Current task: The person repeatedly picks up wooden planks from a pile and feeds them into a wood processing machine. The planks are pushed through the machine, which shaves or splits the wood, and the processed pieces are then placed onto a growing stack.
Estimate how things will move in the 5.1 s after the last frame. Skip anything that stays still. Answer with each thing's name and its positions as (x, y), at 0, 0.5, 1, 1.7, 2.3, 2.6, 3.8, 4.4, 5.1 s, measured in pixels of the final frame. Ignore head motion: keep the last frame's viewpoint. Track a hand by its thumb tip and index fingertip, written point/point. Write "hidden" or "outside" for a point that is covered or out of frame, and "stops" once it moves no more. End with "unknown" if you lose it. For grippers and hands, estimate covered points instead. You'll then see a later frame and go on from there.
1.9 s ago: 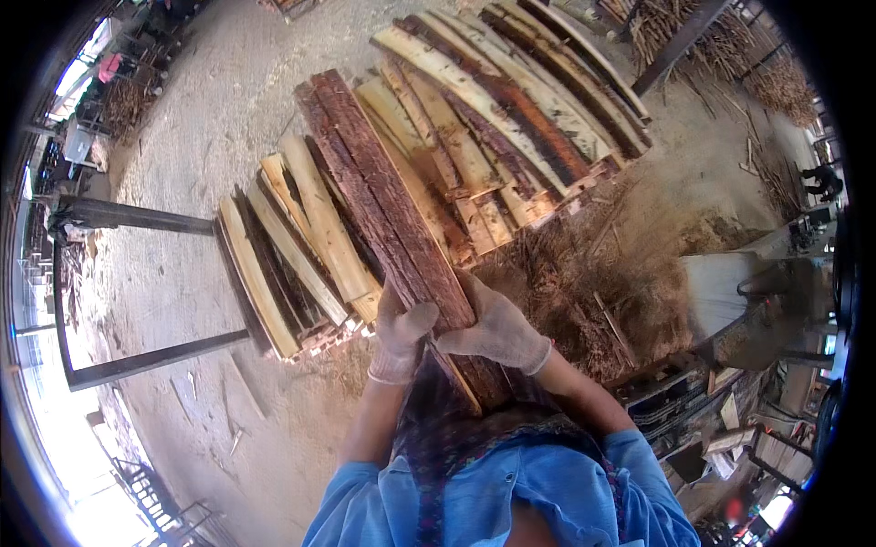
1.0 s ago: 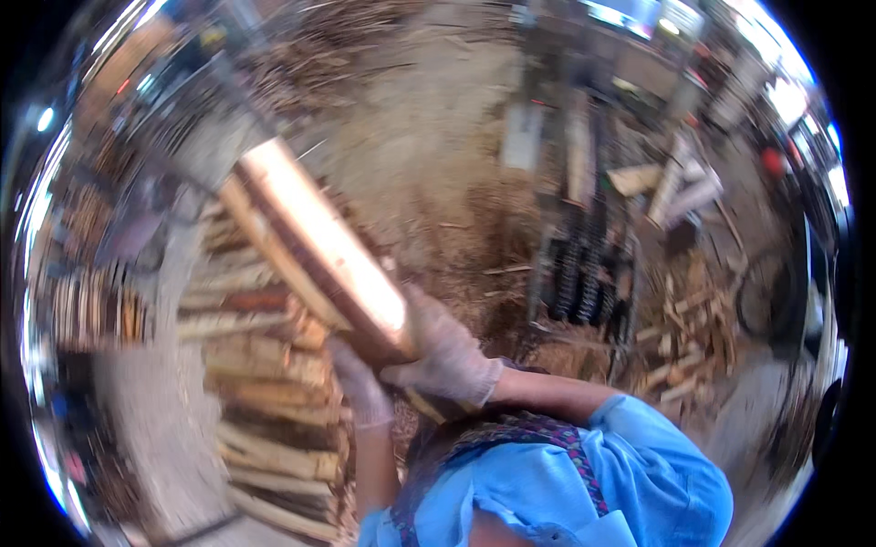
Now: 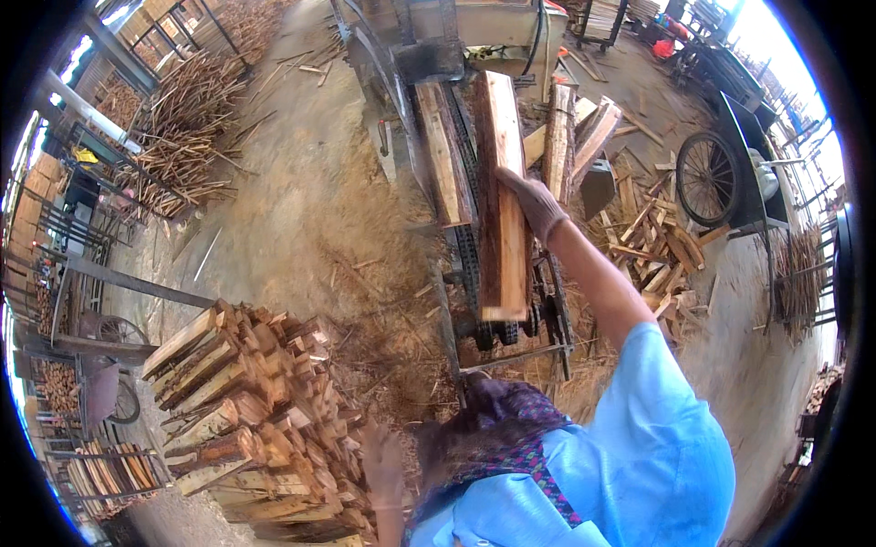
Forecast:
bundle of bark-edged planks: (504, 191) (441, 161) (436, 163) (442, 159) stops
bundle of bark-edged planks: hidden hidden hidden (275, 512) (275, 512) (271, 515) (291, 535) (302, 372) (518, 274)
left hand: (395, 439)/(373, 422) (411, 474)/(408, 468) (415, 472)/(414, 467) (377, 507)/(373, 502) (369, 539)/(368, 531) (337, 543)/(337, 534) (354, 534)/(331, 531) (426, 473)/(377, 446) (507, 407)/(491, 363)
right hand: (502, 169)/(496, 189) (421, 152)/(445, 149) (424, 152)/(441, 151) (404, 405)/(393, 382) (324, 485)/(324, 477) (321, 492)/(331, 493) outside/(318, 530) (349, 459)/(332, 412) (532, 319)/(499, 315)

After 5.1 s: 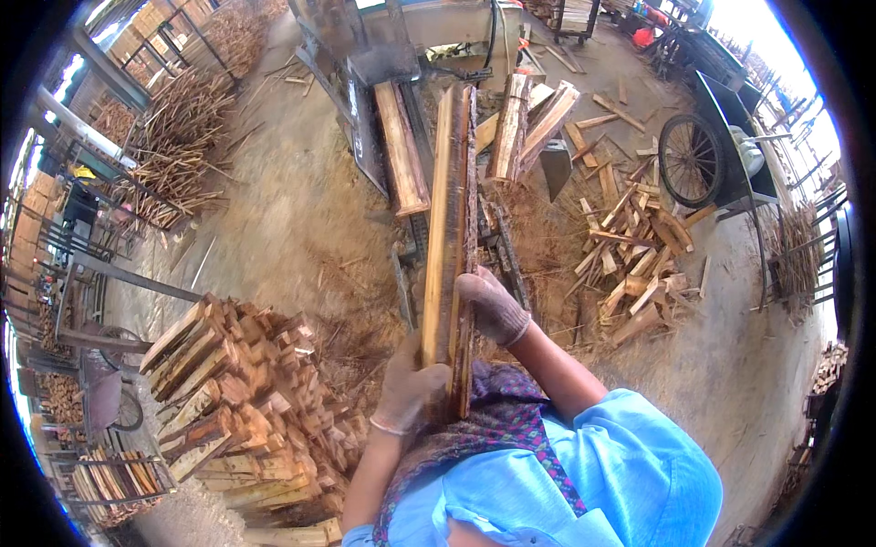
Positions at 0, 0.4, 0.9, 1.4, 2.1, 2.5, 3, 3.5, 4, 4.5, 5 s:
bundle of bark-edged planks: (452, 239) (426, 229) (452, 204) (412, 145) (416, 163) stops
bundle of orange-yellow planks: (250, 480) (250, 480) (250, 480) (250, 480) (250, 480) (250, 480) (250, 480) (280, 495) (291, 486) (287, 490) (301, 491)
left hand: (448, 368)/(438, 329) (416, 334)/(389, 329) (474, 332)/(433, 295) (392, 441)/(383, 431) (369, 455)/(368, 451) (352, 485)/(352, 482) outside/(352, 546) (296, 505)/(302, 498) (310, 494)/(311, 489) (318, 504)/(317, 498) (304, 502)/(313, 489)
right hand: (462, 278)/(437, 278) (427, 278)/(441, 259) (437, 264)/(450, 247) (389, 145)/(419, 143) (405, 150)/(412, 131) (326, 436)/(326, 418) (289, 445)/(301, 446) (330, 490)/(337, 496) (319, 469)/(332, 457) (297, 497)/(306, 476) (330, 500)/(346, 484)

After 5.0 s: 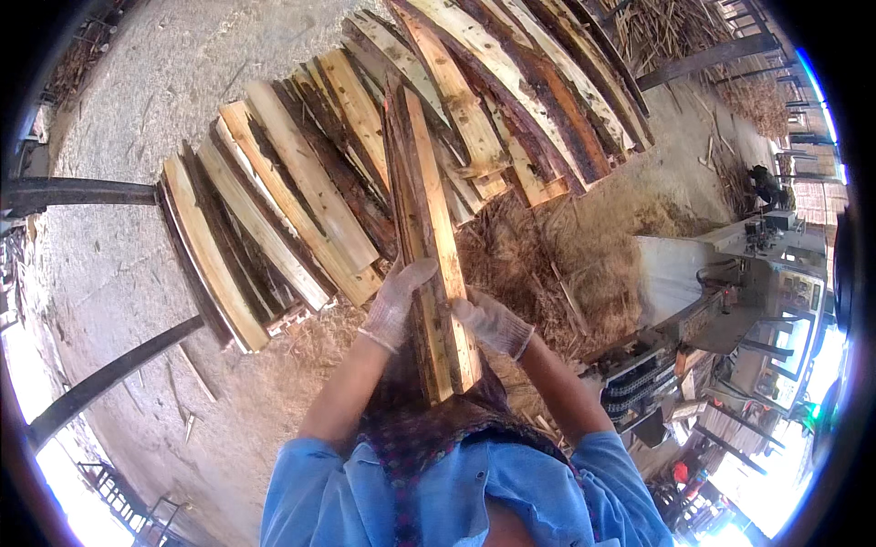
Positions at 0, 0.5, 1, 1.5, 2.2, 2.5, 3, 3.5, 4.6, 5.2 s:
bundle of orange-yellow planks: (427, 232) (441, 239) (458, 269) (566, 270) (695, 403) (693, 394) (694, 337) (691, 329) (697, 361) (697, 361)
left hand: (428, 254)/(439, 256) (459, 266)/(423, 246) (468, 287)/(447, 266) (559, 330)/(529, 270) (663, 435)/(701, 400) (583, 346)/(580, 317) (498, 330)/(485, 323) (496, 328)/(487, 329) (476, 238)/(468, 223) (475, 123)/(466, 122)
right hand: (447, 303)/(438, 293) (450, 320)/(450, 270) (482, 370)/(464, 306) (576, 413)/(583, 331) (673, 421)/(671, 408) (698, 396)/(688, 390) (701, 331)/(691, 342) (696, 326)/(692, 333) (587, 276)/(633, 225) (593, 206)/(620, 193)

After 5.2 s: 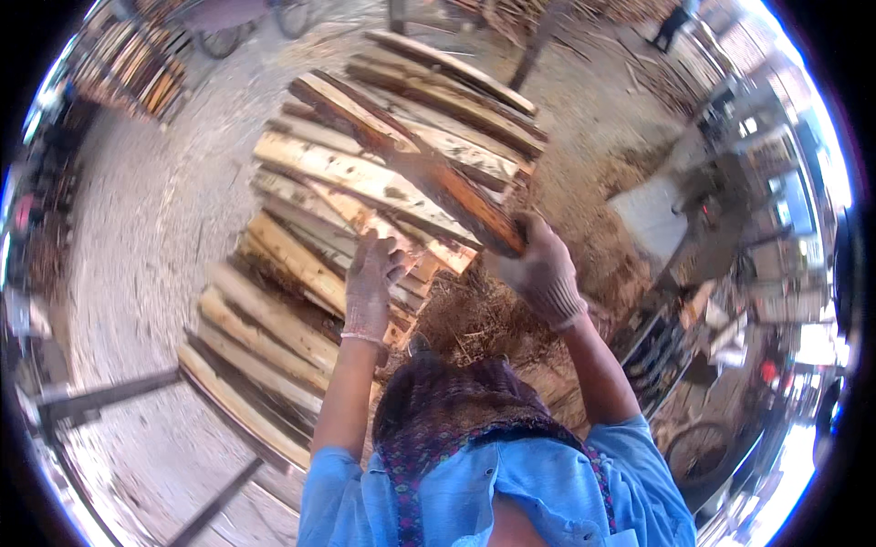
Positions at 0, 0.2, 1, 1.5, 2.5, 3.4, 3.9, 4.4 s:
reddish bark-covered slab: (411, 157) (525, 176) (730, 329) (729, 340) stops
pale planks with dark bark edges: (363, 182) (363, 182) (363, 182) (376, 188) (331, 201) (680, 251) (731, 306) (724, 275)
left hand: (370, 242)/(372, 235) (341, 254)/(366, 230) (357, 197)/(363, 210) (376, 193)/(382, 194) (392, 285)/(390, 250) (653, 311)/(635, 276) (692, 350)/(693, 316) (560, 337)/(555, 313)
right hand: (492, 256)/(517, 223) (585, 331)/(623, 294) (713, 336)/(719, 332) (448, 228)/(469, 200) (421, 294)/(422, 252) (644, 274)/(643, 269) (699, 313)/(685, 299) (717, 256)/(706, 269)

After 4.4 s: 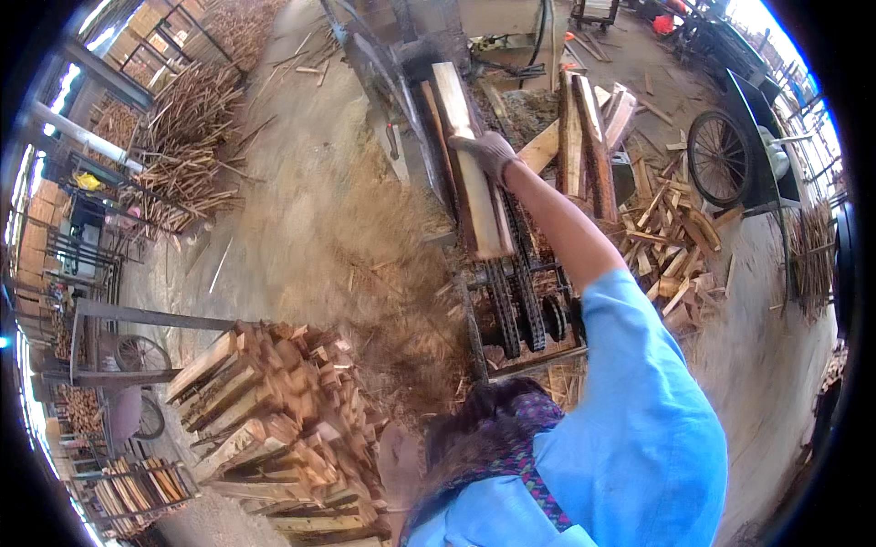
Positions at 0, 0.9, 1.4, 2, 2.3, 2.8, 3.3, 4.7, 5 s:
pale planks with dark bark edges: (469, 157) (491, 163) hidden hidden hidden hidden hidden (430, 246) (430, 246)
bundle of tan planks: (263, 491) (263, 491) (263, 491) (266, 494) (279, 506) (298, 512) (302, 523) (295, 407) (304, 401)
left hand: (410, 441)/(395, 425) (382, 450)/(379, 437) (285, 500)/(292, 501) (276, 494)/(284, 496) (295, 514)/(301, 513) (318, 520)/(319, 515) (307, 524)/(315, 511) (335, 456)/(332, 428) (334, 460)/(341, 429)
right hand: (448, 146)/(471, 155) (465, 131)/(471, 104) (329, 454)/(326, 416) (316, 486)/(318, 449) (340, 514)/(346, 492) (353, 495)/(365, 487) (360, 518)/(373, 504) (326, 435)/(321, 411) (341, 413)/(337, 394)

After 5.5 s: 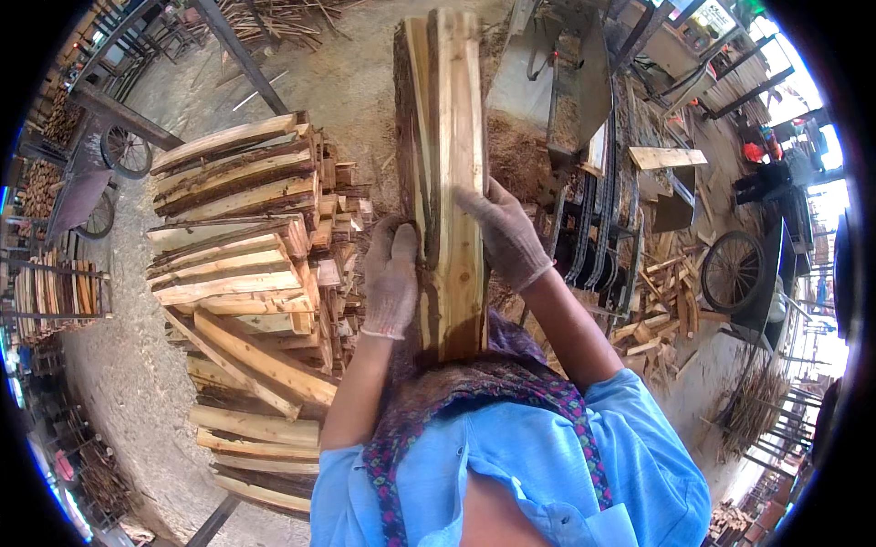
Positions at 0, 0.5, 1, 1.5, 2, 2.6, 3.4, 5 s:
bundle of tan planks: (445, 191) (435, 180) (512, 164) (640, 186) (591, 115) (596, 117) hidden hidden
pale split planks: (226, 287) (226, 287) (226, 287) (226, 287) (226, 287) (226, 287) (226, 287) (228, 324)
left hand: (418, 224)/(405, 219) (449, 231)/(422, 198) (524, 228)/(499, 186) (498, 265)/(469, 224) (397, 324)/(390, 321) (402, 301)/(399, 299) (279, 322)/(282, 317) (269, 319)/(238, 340)
right hand: (461, 187)/(451, 176) (483, 160)/(461, 150) (509, 179)/(522, 162) (649, 169)/(630, 180) (584, 96)/(591, 109) (602, 109)/(604, 113) (283, 273)/(274, 207) (284, 223)/(278, 203)

